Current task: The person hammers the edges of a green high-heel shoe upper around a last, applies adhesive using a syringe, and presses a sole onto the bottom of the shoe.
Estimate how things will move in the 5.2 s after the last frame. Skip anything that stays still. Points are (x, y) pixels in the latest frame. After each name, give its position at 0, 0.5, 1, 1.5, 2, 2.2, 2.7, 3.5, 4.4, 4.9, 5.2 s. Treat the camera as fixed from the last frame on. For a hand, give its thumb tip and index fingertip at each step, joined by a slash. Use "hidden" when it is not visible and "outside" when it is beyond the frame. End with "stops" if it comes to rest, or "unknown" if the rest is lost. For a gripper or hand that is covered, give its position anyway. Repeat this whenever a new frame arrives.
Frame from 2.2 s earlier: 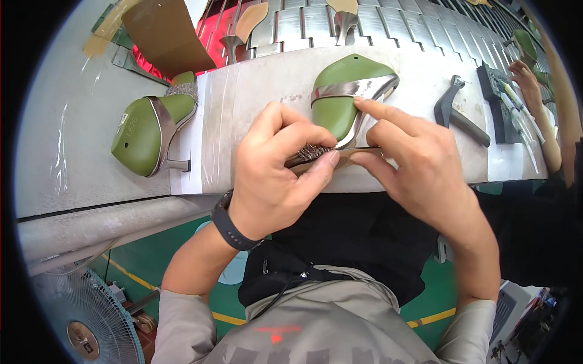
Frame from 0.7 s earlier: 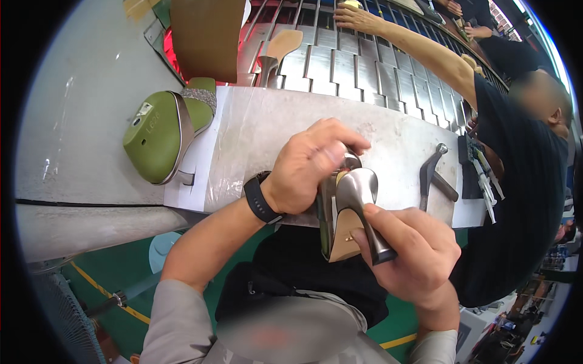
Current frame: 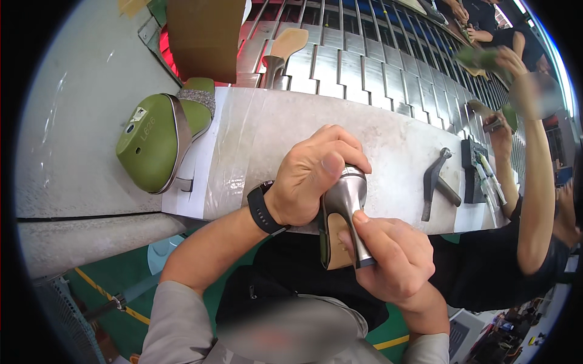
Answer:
green high-heel shoe on last: (341, 209) (357, 189) (352, 194) (354, 198) (356, 199) (360, 196) (363, 198) (349, 194) (353, 191) stops
left hand: (333, 152)/(364, 168) (376, 104)/(380, 128) (385, 110)/(376, 133) (381, 122)/(388, 131) (392, 114)/(390, 130) (386, 108)/(393, 129) (399, 123)/(390, 129) (335, 223)/(328, 193) (340, 212)/(350, 166) (355, 206)/(368, 159) (358, 207)/(366, 159)
right hand: (358, 233)/(358, 209) (384, 153)/(392, 141) (379, 153)/(388, 144) (366, 197)/(379, 202) (363, 184)/(381, 199) (363, 161)/(378, 181) (362, 186)/(371, 157) (360, 215)/(373, 211) (366, 213)/(381, 208) (381, 209)/(394, 173) (399, 192)/(413, 158)

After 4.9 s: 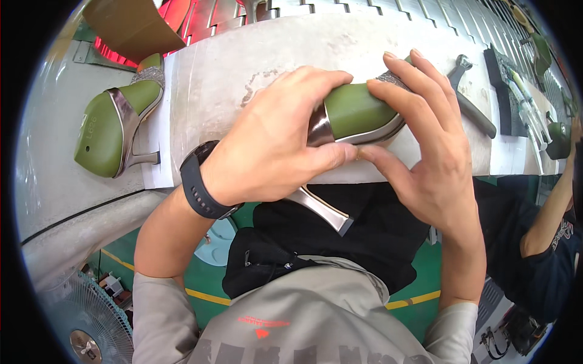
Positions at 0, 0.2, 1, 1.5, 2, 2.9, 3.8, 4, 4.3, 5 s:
green high-heel shoe on last: (332, 123) (331, 120) (354, 119) (348, 122) (343, 122) (340, 128) (327, 133) (339, 133) (339, 132) (359, 121)
cobbler's hammer: (463, 91) (463, 91) (468, 133) (475, 101) (453, 185) (372, 229) (412, 201) (470, 163) (455, 75) (556, 262)
left hand: (338, 143)/(343, 75) (341, 143)/(341, 75) (369, 149)/(396, 45) (363, 164)/(391, 55) (362, 156)/(390, 50) (358, 129)/(361, 78) (367, 107)/(362, 72) (389, 138)/(372, 67) (382, 138)/(371, 65) (448, 162)/(516, 38)
right hand: (378, 143)/(380, 85) (404, 116)/(411, 62) (452, 114)/(441, 91) (449, 71)/(441, 60) (412, 171)/(424, 129) (330, 215)/(342, 171) (379, 170)/(399, 136) (451, 124)/(450, 106) (437, 45)/(429, 47) unknown

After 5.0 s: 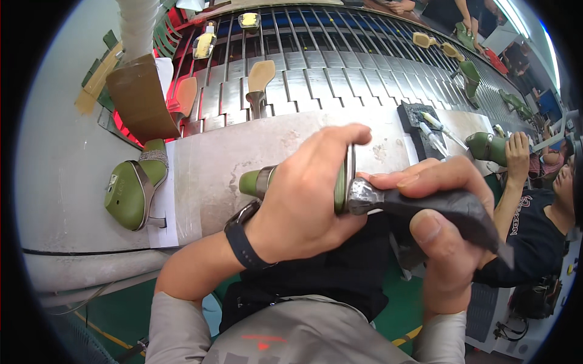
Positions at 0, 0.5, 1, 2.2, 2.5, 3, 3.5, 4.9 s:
green high-heel shoe on last: (305, 185) (280, 229) (264, 187) (260, 185) (262, 184) (258, 187) (257, 179) (256, 188)
cobbler's hammer: (428, 209) (391, 272) (366, 222) (345, 204) (336, 175) (304, 144) (311, 145) (372, 178)
left hand: (353, 194)/(367, 127) (329, 264)/(320, 238) (312, 227)/(289, 191) (293, 221)/(290, 205) (299, 225)/(293, 210) (291, 225)/(289, 210) (275, 223)/(248, 135) (283, 234)/(281, 170)
right hand: (427, 217)/(410, 179) (364, 272)/(359, 251) (349, 223)/(343, 205) (323, 210)/(324, 194) (321, 182)/(320, 173) (267, 144)/(273, 145) (308, 107)/(304, 125) (395, 149)/(378, 156)

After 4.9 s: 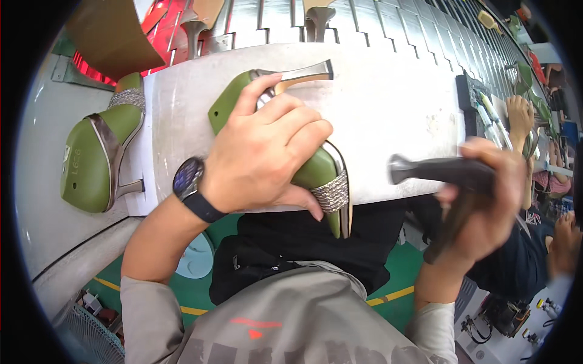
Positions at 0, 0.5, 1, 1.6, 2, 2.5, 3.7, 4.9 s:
green high-heel shoe on last: (287, 141) (290, 141) (288, 137) (283, 132) (287, 136) (315, 166) (307, 161) (305, 168)
cobbler's hammer: (460, 177) (501, 195) (420, 161) (428, 170) (427, 135) (398, 114) stops
adhesive syringe with teal tip: (488, 126) (488, 126) (488, 126) (488, 126) (488, 126) (488, 126) (407, 238) (496, 149)
left hand: (315, 211)/(332, 123) (317, 206)/(321, 126) (320, 202)/(324, 123) (333, 203)/(326, 129) (322, 202)/(322, 121) (334, 228)/(348, 153) (337, 227)/(347, 151) (329, 232)/(340, 155)
right hand: (506, 162)/(481, 157) (523, 180)/(504, 141) (465, 138)/(425, 129) (473, 137)/(434, 139) (399, 105)/(390, 94) (484, 135)/(484, 117) (465, 326)/(416, 255) (532, 164)/(494, 130)

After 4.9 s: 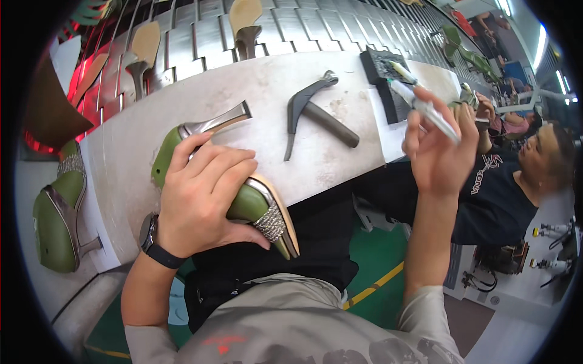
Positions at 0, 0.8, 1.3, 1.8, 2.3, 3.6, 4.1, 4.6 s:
green high-heel shoe on last: (223, 187) (223, 200) (206, 188) (216, 193) (133, 160) (80, 216) (46, 216) (46, 216)
green high-heel shoe on last: (60, 211) (60, 211) (60, 211) (60, 211) (60, 211) hidden (65, 257) (195, 261)
adhesive syringe with teal tip: (421, 107) (408, 85) (395, 87) (395, 87) (428, 108) (398, 92) stops
left hand: (268, 241)/(251, 165) (262, 238)/(250, 159) (267, 229)/(249, 159) (240, 216)/(243, 158) (95, 129)/(141, 127) unknown
right hand: (468, 108)/(415, 90) (431, 78)/(407, 72) (265, 238)/(270, 170) (334, 157)/(342, 134) (421, 104)/(420, 100) (117, 231)/(113, 156) (140, 223)/(133, 175) (276, 239)/(260, 146)

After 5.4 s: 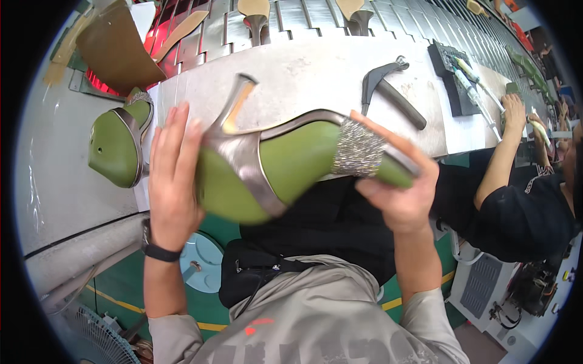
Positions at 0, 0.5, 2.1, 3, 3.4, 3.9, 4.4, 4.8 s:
green high-heel shoe on last: (291, 164) (276, 154) (279, 150) (270, 150) (272, 151) (276, 146) stops
cobbler's hammer: (383, 86) (383, 86) (372, 129) (395, 109) (391, 173) (390, 202) (382, 238) (375, 256)
left hand: (198, 163)/(210, 126) (277, 167)/(288, 116) (309, 177)/(305, 168) (298, 172)/(295, 163) (301, 165)/(295, 157) (302, 162)/(298, 152) stops
right hand: (359, 180)/(367, 123) (365, 169)/(370, 137) (345, 132)/(350, 132) (372, 84)/(360, 96) (362, 173)/(351, 157) (374, 201)/(353, 183) (350, 238)/(352, 209) (334, 254)/(335, 224)

